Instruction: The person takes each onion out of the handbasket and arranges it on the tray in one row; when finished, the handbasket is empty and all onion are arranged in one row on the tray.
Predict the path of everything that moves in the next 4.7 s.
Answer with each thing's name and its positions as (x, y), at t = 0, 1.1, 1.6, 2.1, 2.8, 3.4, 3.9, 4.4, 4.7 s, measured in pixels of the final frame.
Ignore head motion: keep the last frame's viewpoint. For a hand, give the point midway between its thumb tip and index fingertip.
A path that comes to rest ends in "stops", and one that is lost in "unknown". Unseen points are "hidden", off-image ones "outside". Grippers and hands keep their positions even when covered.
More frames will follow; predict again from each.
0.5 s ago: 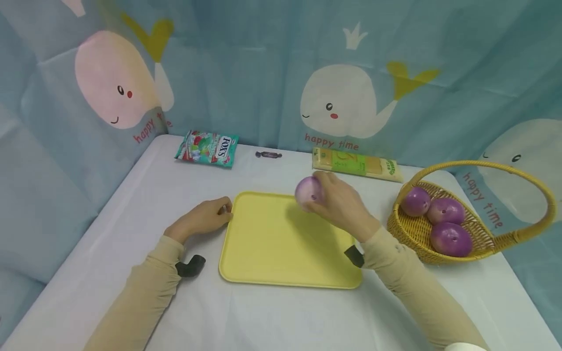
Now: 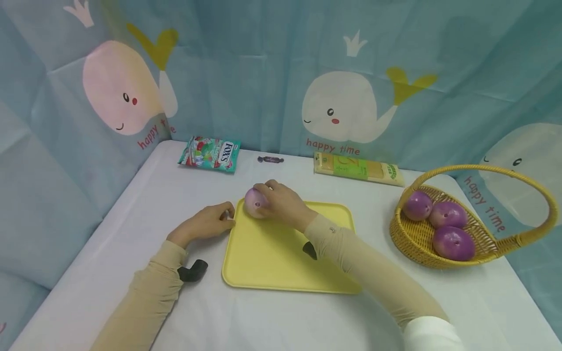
dark purple onion: (453, 244) hidden (444, 241) (365, 199) (291, 203) (279, 203) stops
right hand: (250, 200) (403, 213) (442, 236) (354, 199) (284, 203) (272, 202) (272, 202) (307, 190) (406, 196)

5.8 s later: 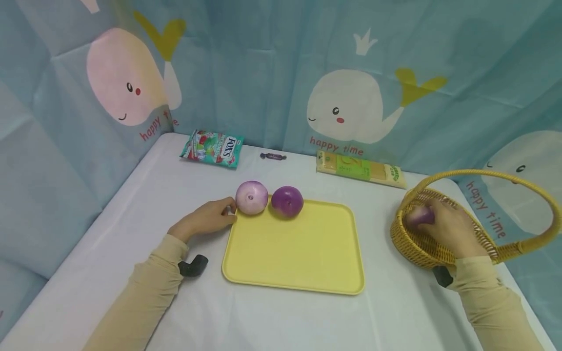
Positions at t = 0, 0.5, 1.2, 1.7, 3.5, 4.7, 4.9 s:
purple onion: (420, 217) (414, 205) (330, 208) (312, 205) stops
pinkish purple onion: (452, 220) (452, 220) (452, 220) (452, 220) (442, 225) (364, 209) (351, 216)
right hand: (421, 216) (409, 198) (323, 208) (307, 206) (434, 218) (359, 208) (344, 214)

